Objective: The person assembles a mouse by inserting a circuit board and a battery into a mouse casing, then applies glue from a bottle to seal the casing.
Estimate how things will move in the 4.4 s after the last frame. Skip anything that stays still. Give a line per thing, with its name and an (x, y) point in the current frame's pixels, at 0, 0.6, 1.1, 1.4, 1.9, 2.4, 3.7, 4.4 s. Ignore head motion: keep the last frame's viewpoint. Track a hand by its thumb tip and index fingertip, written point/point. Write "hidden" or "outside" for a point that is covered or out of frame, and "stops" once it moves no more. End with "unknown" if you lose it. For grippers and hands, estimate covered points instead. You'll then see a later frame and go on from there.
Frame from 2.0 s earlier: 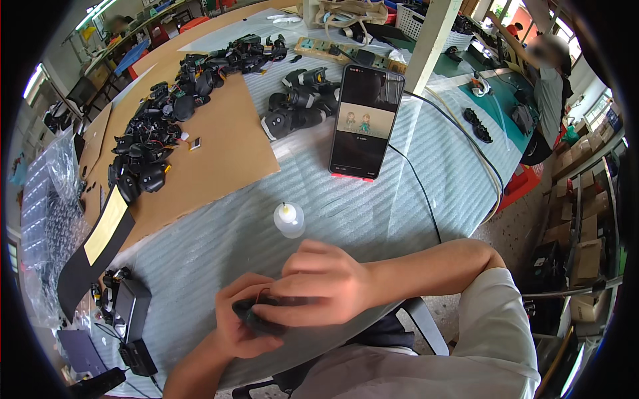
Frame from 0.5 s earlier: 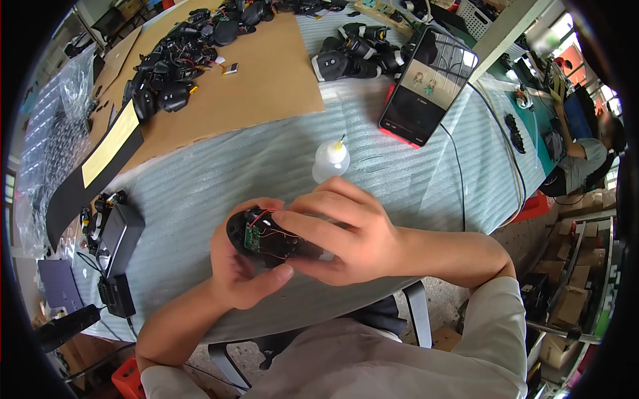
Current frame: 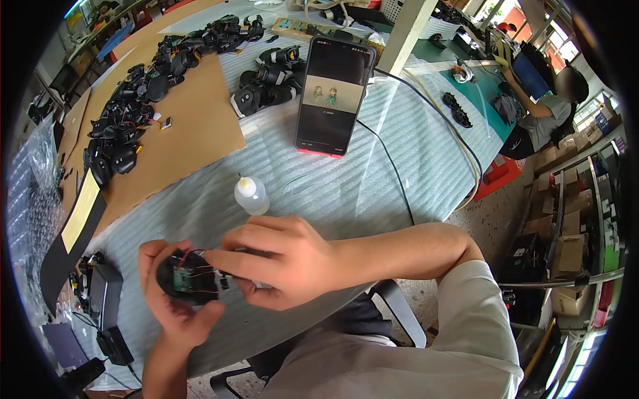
black mouse casing with wired circuit board and battery: (190, 278) (190, 264) (198, 269) (202, 277) (212, 283) (207, 278) (227, 285) (225, 287)
left hand: (224, 303)/(184, 246) (190, 283)/(188, 246) (180, 279)/(192, 239) (201, 285)/(197, 242) (221, 297)/(205, 254) (215, 276)/(200, 262) (217, 299)/(222, 267) (213, 272)/(213, 257)
right hand: (254, 274)/(220, 256) (249, 296)/(223, 277) (251, 287)/(238, 272) (252, 295)/(217, 256) (252, 306)/(212, 264) (248, 269)/(233, 254) (260, 266)/(221, 259) (255, 302)/(236, 309)

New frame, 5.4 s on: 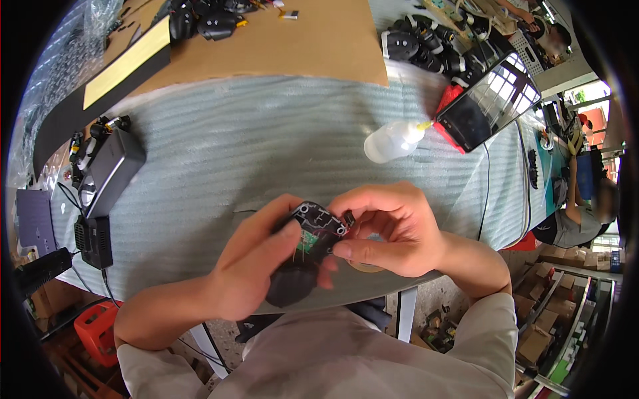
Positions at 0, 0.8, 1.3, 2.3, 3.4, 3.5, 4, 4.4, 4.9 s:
black mouse casing with wired circuit board and battery: (306, 245) (303, 221) (304, 223) (304, 227) (311, 231) (310, 232) (302, 235) (295, 237) (293, 240)
left hand: (304, 223)/(324, 221) (310, 215)/(315, 200) (310, 225)/(317, 209) (316, 233)/(321, 222) (316, 235)/(325, 225) (317, 236)/(327, 225) (322, 242)/(328, 233) (321, 244)/(318, 231) (312, 240)/(313, 227)
right hand: (343, 257)/(329, 225) (354, 231)/(345, 221) (347, 223)/(343, 210) (339, 237)/(342, 221) (346, 229)/(347, 220) (347, 232)/(346, 220) (337, 232)/(344, 230) (336, 238)/(339, 241) (332, 241)/(339, 244)

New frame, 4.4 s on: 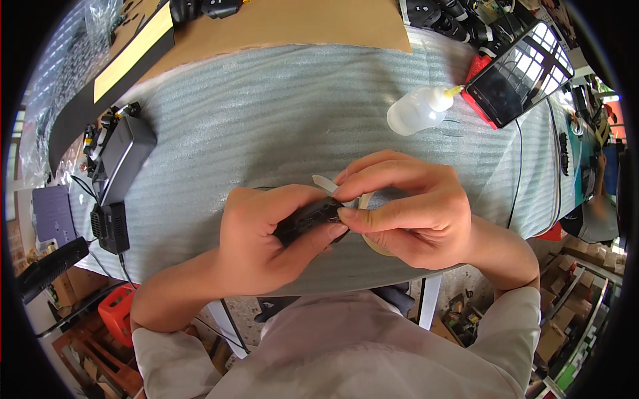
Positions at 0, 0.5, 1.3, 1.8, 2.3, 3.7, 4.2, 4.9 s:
black mouse casing with wired circuit board and battery: (310, 219) (307, 223) (325, 255) (326, 253) (313, 250) (312, 248) (313, 267) (315, 263)
left hand: (339, 227)/(335, 213) (329, 222)/(329, 208) (333, 250)/(329, 239) (335, 252)/(327, 242) (340, 247)/(337, 240) (343, 236)/(329, 247) (334, 271)/(338, 258) (333, 257)/(332, 250)
right hand: (355, 220)/(357, 224) (350, 224)/(358, 228) (356, 246)/(349, 235) (356, 262)/(350, 244) (362, 233)/(358, 218) (363, 243)/(368, 236) (359, 278)/(363, 255) (348, 260)/(351, 249)

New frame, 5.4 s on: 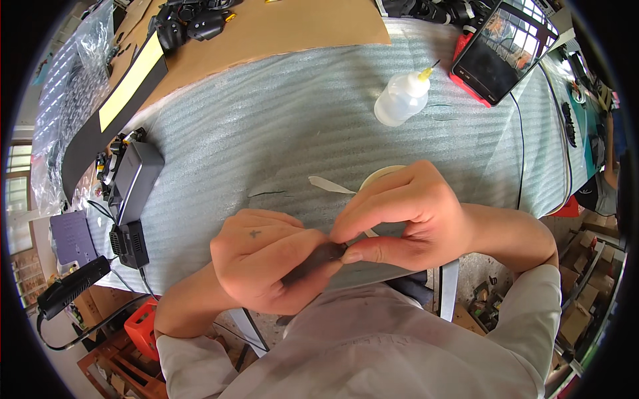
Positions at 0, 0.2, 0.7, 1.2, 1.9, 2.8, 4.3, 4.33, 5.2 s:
black mouse casing with wired circuit board and battery: (318, 259) (313, 241) (333, 284) (336, 307) (326, 278) (315, 263) (308, 204) (312, 202) (288, 202)
left hand: (333, 255)/(328, 240) (333, 241)/(329, 222) (350, 283)/(325, 269) (334, 284)/(338, 277) (336, 246)/(330, 266) (331, 250)/(344, 246) (277, 193)/(303, 155) (277, 186)/(304, 151) (281, 194)/(282, 170)
right hand: (349, 250)/(352, 241) (351, 243)/(350, 232) (352, 281)/(354, 258) (344, 296)/(377, 279) (355, 280)/(363, 274) (360, 230)/(354, 239) (347, 210)/(358, 207) (352, 206)/(361, 207) (352, 234)/(340, 223)

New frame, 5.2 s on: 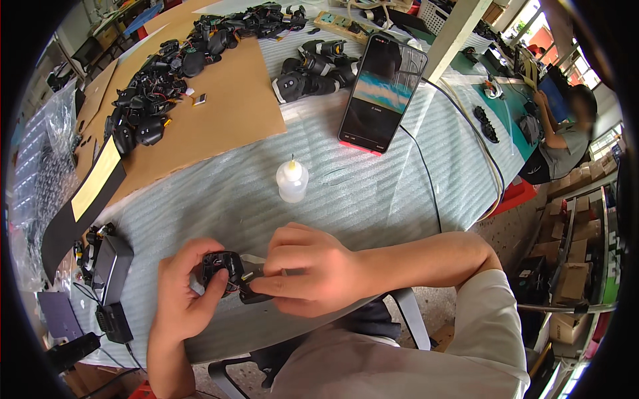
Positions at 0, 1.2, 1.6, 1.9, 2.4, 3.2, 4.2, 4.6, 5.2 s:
black mouse casing with wired circuit board and battery: (228, 275) (243, 251) (241, 258) (236, 260) (237, 263) (245, 280) (241, 277) (250, 282) (256, 289)
left hand: (224, 271)/(219, 252) (239, 271)/(227, 230) (236, 278)/(227, 241) (230, 280)/(220, 244) (232, 282)/(221, 246) (232, 289)/(228, 263) (246, 300)/(238, 245) (261, 315)/(251, 251) (255, 285)/(258, 259)
right hand: (283, 292)/(264, 284) (301, 254)/(271, 252) (300, 252)/(269, 248) (296, 254)/(272, 246) (292, 249)/(267, 243) (266, 282)/(251, 249) (287, 281)/(267, 247) (280, 293)/(265, 251) (274, 288)/(263, 266)

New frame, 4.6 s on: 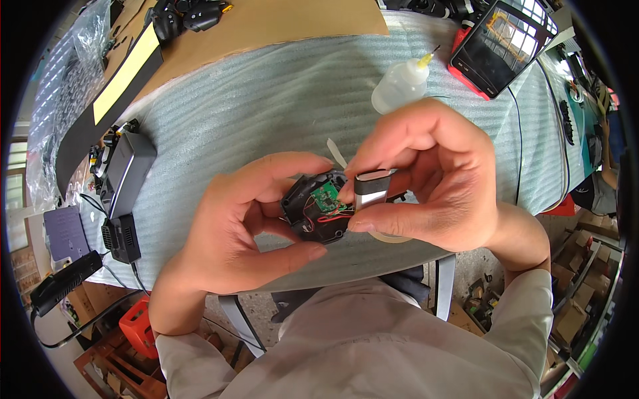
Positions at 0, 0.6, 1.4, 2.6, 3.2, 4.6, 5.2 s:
black mouse casing with wired circuit board and battery: (321, 205) (326, 217) (325, 205) (320, 187) (325, 186) (340, 215) (329, 206)
left hand: (317, 253)/(329, 162) (319, 210)/(336, 176) (310, 201)/(333, 168) (265, 200)/(308, 146) (301, 187)/(322, 149) (317, 208)/(339, 196) (325, 220)/(340, 190)
right hand: (365, 230)/(364, 165) (353, 220)/(357, 187) (363, 209)/(353, 207) (373, 197)/(359, 184) (379, 198)/(363, 151) (357, 186)/(347, 172) (367, 224)/(358, 212)

